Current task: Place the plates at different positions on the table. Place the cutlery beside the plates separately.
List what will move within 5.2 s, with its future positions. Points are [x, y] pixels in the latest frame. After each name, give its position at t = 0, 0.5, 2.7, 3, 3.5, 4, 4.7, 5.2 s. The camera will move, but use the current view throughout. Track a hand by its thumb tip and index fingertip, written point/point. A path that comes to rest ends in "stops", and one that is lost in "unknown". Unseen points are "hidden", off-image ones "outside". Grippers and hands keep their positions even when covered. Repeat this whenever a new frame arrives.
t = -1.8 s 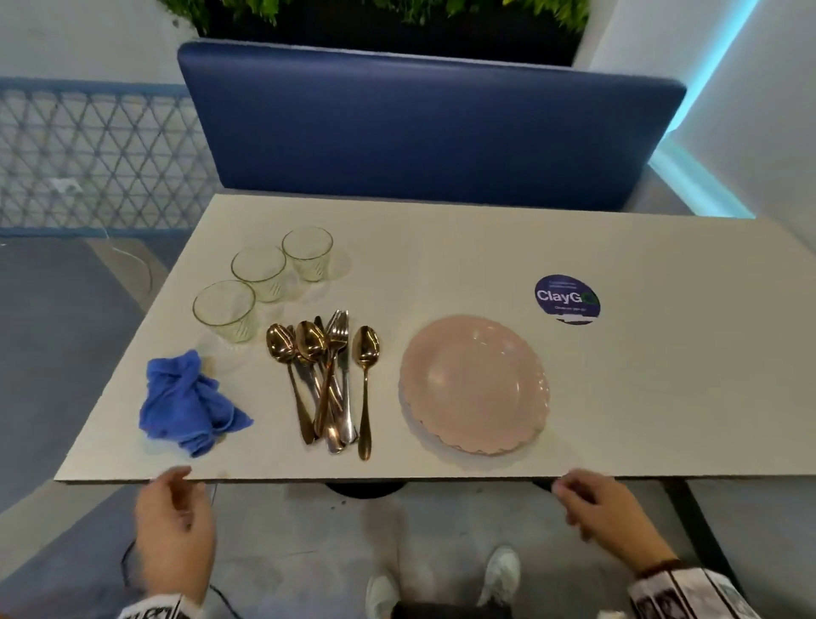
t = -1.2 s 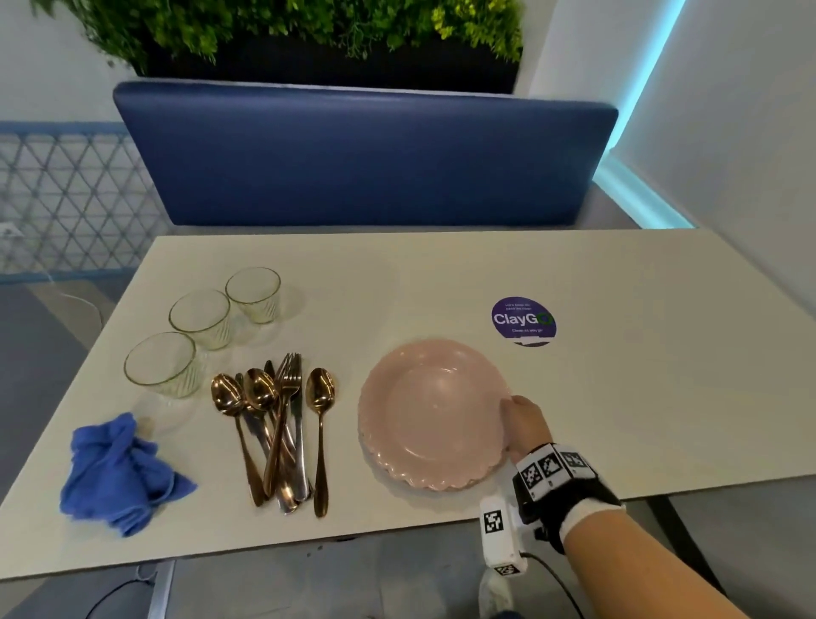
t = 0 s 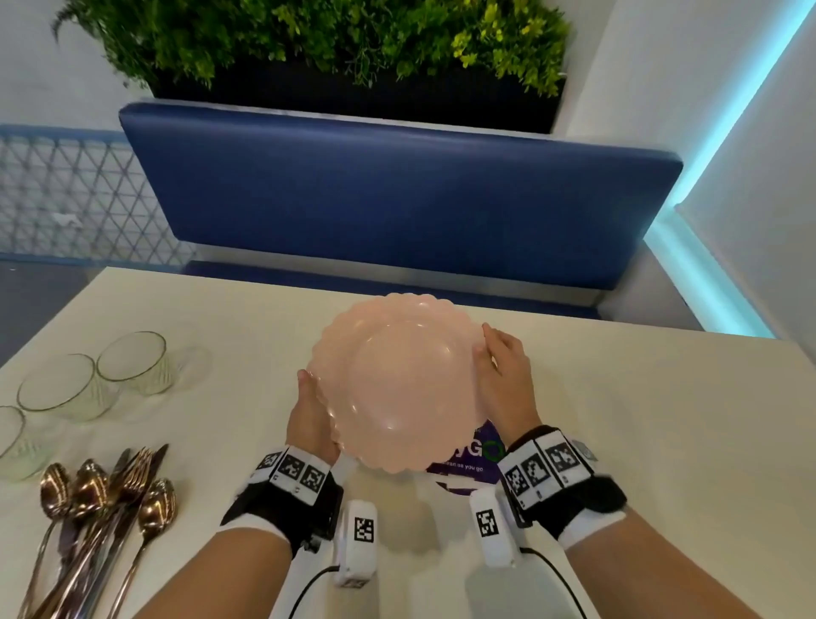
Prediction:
pink scalloped plate: hidden [314, 355] [388, 348] stops
pink scalloped plate: [402, 382] [415, 334] [650, 380] [652, 367] stops
pink scalloped plate: hidden hidden [535, 377] [538, 390] [577, 515] [594, 548] [614, 587] [614, 587]
left hand: [307, 368]/[336, 372] [258, 353]/[291, 360] [475, 364]/[469, 379] [477, 370]/[474, 383] [491, 440]/[523, 469] unknown
right hand: [480, 339]/[484, 323] [487, 336]/[477, 323] [742, 411]/[715, 413] [740, 417]/[752, 418] [697, 522]/[650, 514] unknown

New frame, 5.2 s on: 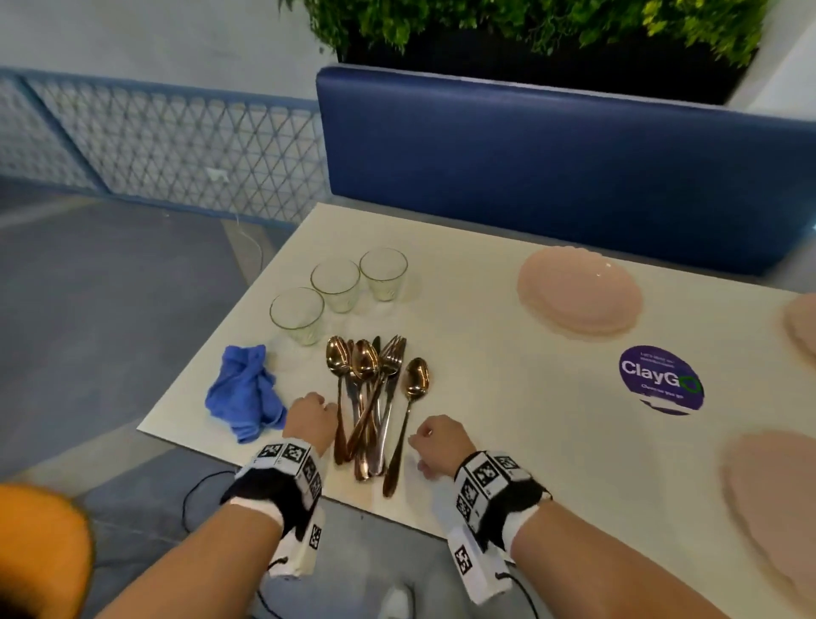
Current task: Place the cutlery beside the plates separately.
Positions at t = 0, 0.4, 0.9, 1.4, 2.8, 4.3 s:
bunch of cutlery: [372, 406] [380, 384] [397, 385] [403, 387] [616, 371] [767, 428]
left hand: [330, 401]/[326, 407] [383, 410]/[380, 420] [401, 410]/[399, 424] [399, 398]/[411, 421] [648, 372]/[675, 386] outside
right hand: [413, 435]/[415, 442] [362, 426]/[399, 387] [396, 422]/[417, 406] [411, 428]/[427, 410] [660, 389]/[658, 388] outside

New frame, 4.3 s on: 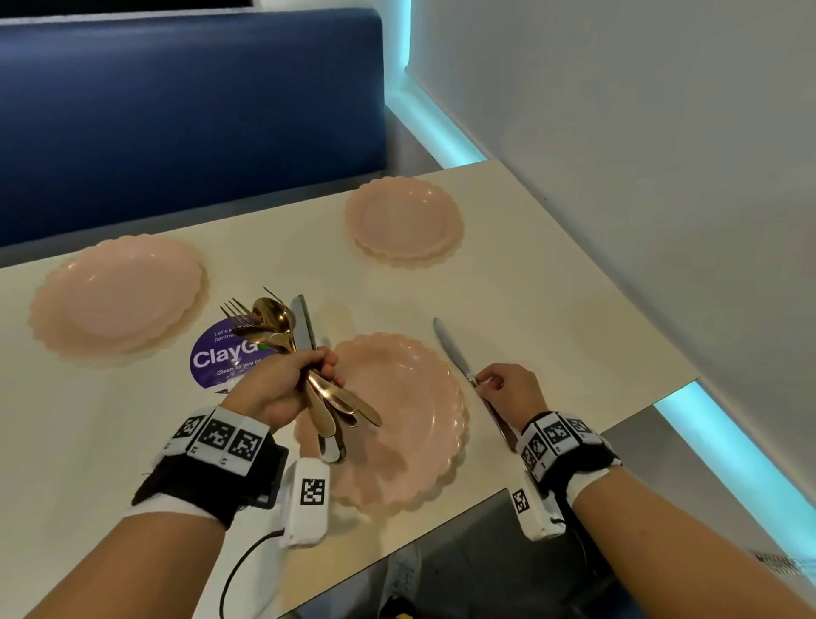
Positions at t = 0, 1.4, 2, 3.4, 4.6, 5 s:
bunch of cutlery: [303, 365] [315, 365] [350, 350] [332, 358] [236, 406] [75, 476]
left hand: [326, 350]/[332, 350] [337, 350]/[346, 350] [363, 342]/[373, 340] [345, 348]/[353, 339] [254, 402]/[267, 392] [101, 461]/[111, 457]
right hand: [481, 385]/[478, 383] [473, 391]/[479, 379] [358, 359]/[362, 348] [506, 377]/[502, 379] [247, 378]/[256, 396] [226, 427]/[230, 425]

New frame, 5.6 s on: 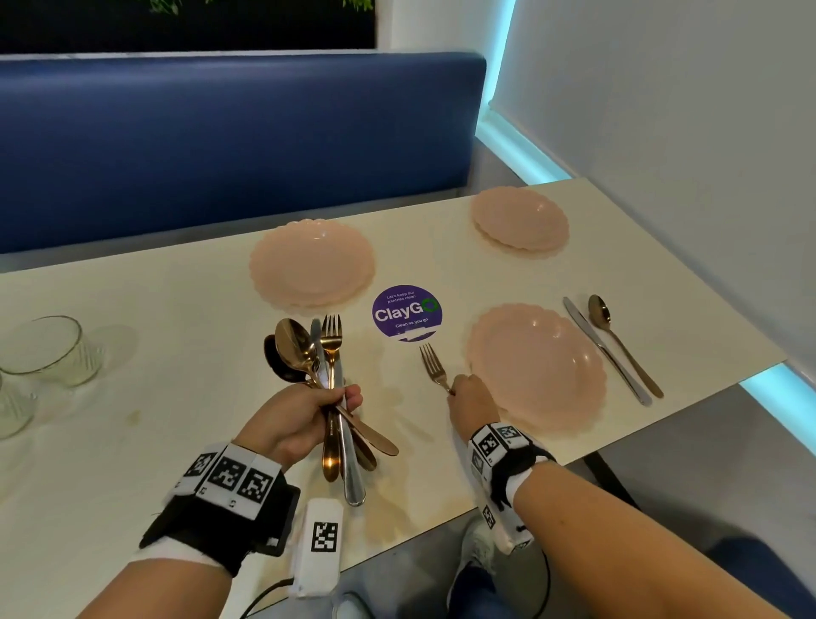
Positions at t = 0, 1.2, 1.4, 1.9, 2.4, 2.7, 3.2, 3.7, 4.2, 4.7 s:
bunch of cutlery: [329, 396] [284, 348] [264, 341] [112, 303] [40, 258] [43, 259] [61, 262] [78, 255] [100, 252] [42, 267]
gold fork: [449, 387] [464, 402] stops
silver table knife: hidden [302, 335] [291, 309] [227, 260] [208, 265] [216, 264] [211, 264] [222, 272] stops
left hand: [343, 390]/[354, 385] [289, 342]/[305, 336] [275, 335]/[285, 331] [119, 289]/[140, 278] [51, 243]/[70, 231] [56, 243]/[74, 231] [69, 246]/[91, 234] [86, 232]/[106, 234] [104, 229]/[131, 235] [50, 250]/[65, 245]
right hand: [456, 393]/[455, 389] [319, 371]/[307, 364] [303, 359]/[297, 354] [239, 270]/[245, 269] [211, 266]/[224, 260] [220, 264]/[230, 254] [215, 261]/[224, 261] [71, 262]/[89, 254] [98, 235]/[114, 249] [162, 212]/[154, 218]

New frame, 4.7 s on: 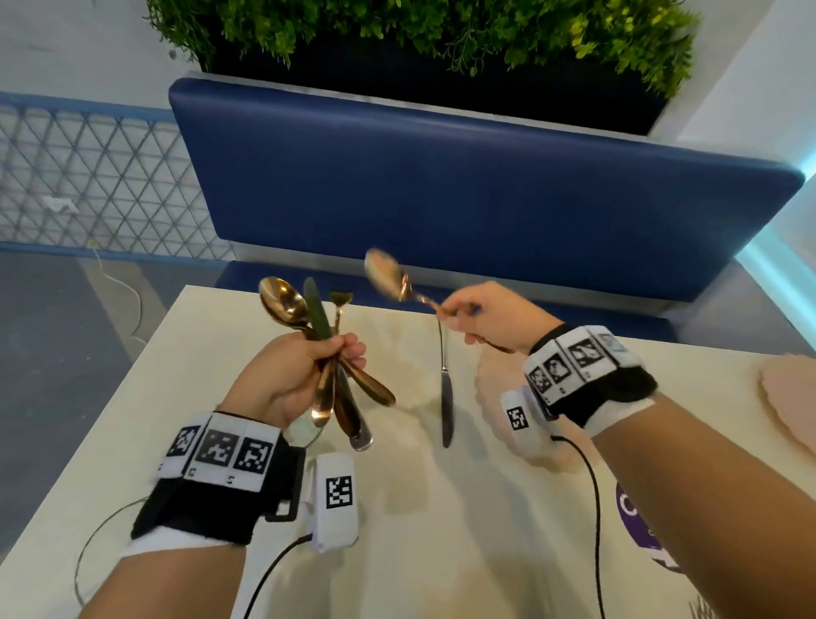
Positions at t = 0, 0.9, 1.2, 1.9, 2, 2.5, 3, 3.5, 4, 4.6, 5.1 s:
bunch of cutlery: [329, 355] [331, 358] [333, 363] [376, 363] [406, 363] [625, 422] [575, 404] [547, 382] [597, 397] outside outside
gold spoon: [427, 300] [409, 379] [413, 368] stops
gold fork: hidden hidden hidden hidden hidden [673, 394] [674, 394] [628, 391] [632, 382] stops
left hand: [340, 337]/[356, 337] [338, 341]/[353, 339] [341, 344]/[357, 343] [390, 345]/[399, 337] [418, 345]/[432, 336] [639, 396]/[665, 395] [589, 392]/[602, 390] [564, 371]/[568, 368] [611, 383]/[622, 378] outside outside
right hand: [447, 317]/[434, 318] [402, 375]/[408, 372] [411, 358]/[416, 355] [416, 315]/[401, 315] [437, 339]/[412, 342] [687, 395]/[668, 389] [669, 394]/[666, 398] [626, 398]/[643, 394] [678, 350]/[669, 350] outside outside

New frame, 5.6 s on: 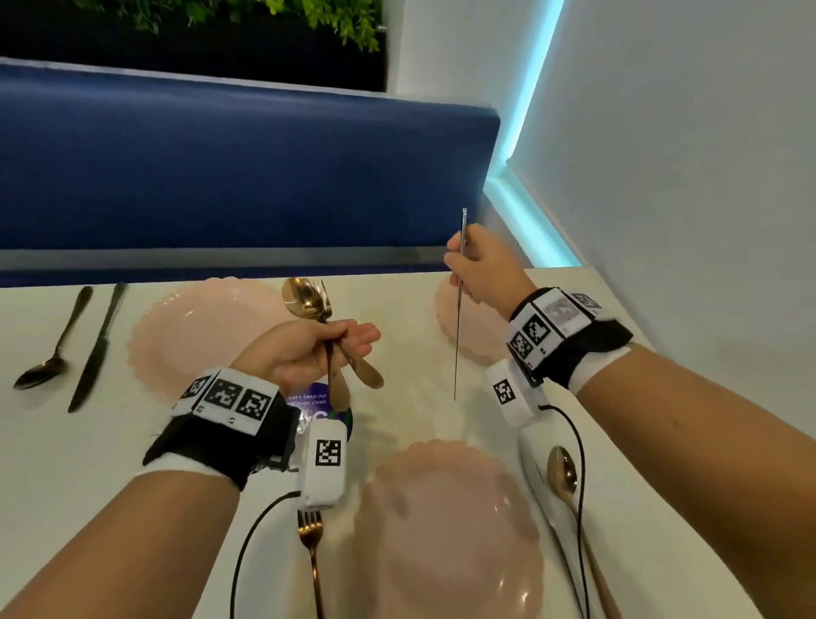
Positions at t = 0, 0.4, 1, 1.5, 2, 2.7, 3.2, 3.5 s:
bunch of cutlery: [329, 338] [296, 331] [315, 320] [306, 324] [305, 316] hidden hidden hidden
silver table knife: [459, 300] [412, 316] [407, 313] [409, 315] [413, 323] stops
gold spoon: hidden hidden hidden hidden hidden [409, 251] [396, 317] [394, 321]
left hand: [346, 327]/[365, 326] [309, 320]/[327, 317] [328, 308]/[344, 305] [319, 311]/[335, 307] [318, 303]/[325, 302] [312, 324]/[324, 329] [298, 317]/[310, 312] [297, 318]/[311, 310]
right hand: [448, 249]/[451, 254] [397, 292]/[409, 279] [407, 285]/[410, 285] [409, 296]/[412, 288] [381, 277]/[388, 282] [432, 201]/[425, 213] [386, 291]/[395, 282] [387, 293]/[396, 273]

